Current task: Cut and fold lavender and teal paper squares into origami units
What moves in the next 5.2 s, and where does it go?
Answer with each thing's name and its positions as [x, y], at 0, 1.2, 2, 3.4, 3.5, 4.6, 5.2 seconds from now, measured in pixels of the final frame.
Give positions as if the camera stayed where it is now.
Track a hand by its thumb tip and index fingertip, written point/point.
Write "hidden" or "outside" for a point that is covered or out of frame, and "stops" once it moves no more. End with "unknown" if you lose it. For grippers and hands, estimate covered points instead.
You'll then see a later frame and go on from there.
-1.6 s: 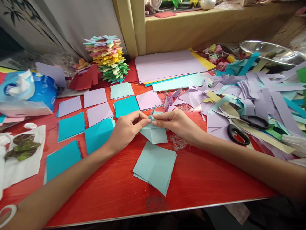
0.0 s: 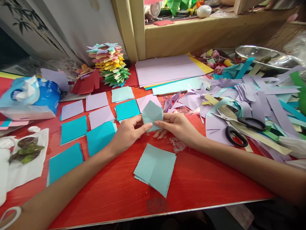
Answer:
light teal origami unit: [153, 116] [154, 126] [154, 129] [154, 130] [155, 129] [153, 133] [156, 124]
left hand: [153, 124]/[148, 129] [146, 117]/[151, 117] [150, 121]/[150, 119] [152, 124]/[152, 123] [154, 126]/[152, 123] [151, 122]/[151, 128] [154, 125]/[153, 123]
right hand: [154, 123]/[152, 126] [161, 116]/[154, 115] [157, 119]/[151, 114] [155, 122]/[157, 131] [155, 121]/[159, 130] [152, 129]/[162, 134] [156, 117]/[156, 125]

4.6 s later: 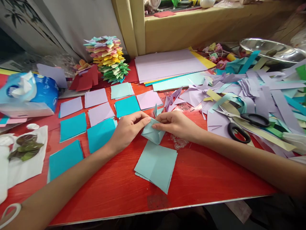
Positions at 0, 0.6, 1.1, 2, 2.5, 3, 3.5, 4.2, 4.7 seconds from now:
light teal origami unit: [153, 130] [156, 120] [154, 115] [148, 118] [152, 123] [151, 119] [154, 116] stops
left hand: [151, 118]/[151, 124] [154, 121]/[153, 120] [147, 114]/[150, 112] [146, 114]/[145, 105] [152, 119]/[152, 113] [153, 120]/[151, 116] [151, 119]/[150, 115] [148, 117]/[149, 116] [147, 119]/[152, 117]
right hand: [153, 125]/[163, 130] [157, 113]/[156, 121] [160, 113]/[152, 109] [156, 121]/[153, 117] [155, 117]/[156, 121] [155, 118]/[153, 123] [156, 115]/[156, 118] [159, 114]/[157, 113] [157, 114]/[154, 115]

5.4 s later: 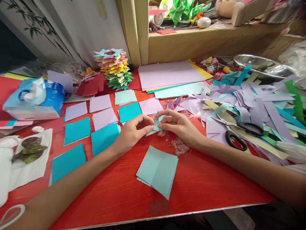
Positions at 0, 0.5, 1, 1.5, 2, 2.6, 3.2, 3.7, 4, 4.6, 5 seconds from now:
small light teal folded paper piece: hidden hidden hidden hidden hidden [151, 137] [144, 142] stops
left hand: [155, 125]/[154, 125] [153, 124]/[151, 113] [153, 124]/[152, 125] [156, 132]/[164, 119] [152, 124]/[152, 119] [155, 127]/[152, 120] [155, 125]/[152, 121] [154, 124]/[154, 126] [156, 127]/[154, 126] [148, 123]/[155, 122] [150, 121]/[153, 120]
right hand: [159, 125]/[156, 118] [157, 124]/[158, 128] [157, 127]/[158, 134] [158, 126]/[158, 132] [154, 130]/[154, 121] [157, 128]/[153, 131] [157, 129]/[153, 134] [159, 126]/[156, 133] [158, 125]/[161, 136] [158, 126]/[156, 133] [158, 125]/[155, 134]

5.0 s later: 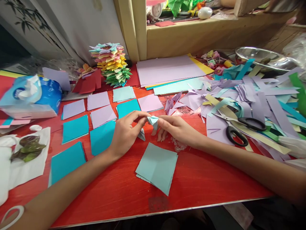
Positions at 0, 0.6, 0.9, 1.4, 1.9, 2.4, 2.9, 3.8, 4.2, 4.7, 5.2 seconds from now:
light teal origami unit: [153, 123] [156, 122] [155, 124] [157, 124] [155, 121] [155, 122] [153, 126] [151, 129] [153, 125] [156, 121] [154, 116]
left hand: [148, 118]/[151, 116] [152, 121]/[153, 121] [155, 124]/[154, 125] [148, 124]/[160, 119] [149, 122]/[154, 116] [152, 121]/[152, 127] [154, 128]/[155, 128] [156, 130]/[152, 133] [156, 129]/[152, 134] [151, 123]/[150, 130] [144, 115]/[147, 125]
right hand: [156, 121]/[154, 131] [157, 123]/[157, 130] [155, 127]/[159, 133] [158, 120]/[157, 128] [156, 125]/[153, 126] [156, 127]/[154, 119] [157, 128]/[155, 135] [157, 132]/[160, 140] [156, 133]/[160, 142] [156, 126]/[160, 137] [156, 121]/[161, 135]

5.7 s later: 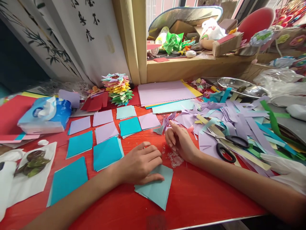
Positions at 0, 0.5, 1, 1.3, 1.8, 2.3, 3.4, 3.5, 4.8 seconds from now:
light teal paper square: [156, 187] [153, 168] [151, 149] [152, 148] [157, 151] [158, 151] [157, 139] [157, 139] [156, 143]
left hand: [165, 179]/[161, 164] [154, 152]/[156, 153] [146, 138]/[148, 132] [143, 139]/[143, 140] [149, 149]/[156, 147] [152, 153]/[157, 150] [148, 140]/[154, 134] [148, 141]/[155, 134] [151, 139]/[147, 147]
right hand: [171, 121]/[176, 143] [155, 142]/[157, 150] [157, 138]/[155, 147] [159, 135]/[154, 143] [158, 134]/[157, 143] [157, 137]/[155, 144] [157, 138]/[157, 145] [157, 138]/[155, 144] [154, 143]/[154, 149]

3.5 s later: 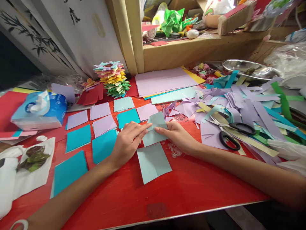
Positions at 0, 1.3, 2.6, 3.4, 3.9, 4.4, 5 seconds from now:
light teal paper square: [155, 130] [155, 134] [152, 137] [148, 142] [149, 141] [150, 142] [150, 147]
left hand: [146, 132]/[153, 124] [149, 130]/[145, 138] [147, 128]/[147, 136] [144, 126]/[145, 137] [146, 130]/[147, 137] [146, 131]/[145, 138] [147, 131]/[146, 135]
right hand: [155, 128]/[154, 135] [153, 134]/[153, 140] [152, 135]/[152, 140] [156, 129]/[146, 127] [154, 130]/[145, 127] [154, 133]/[145, 137] [151, 135]/[155, 143]

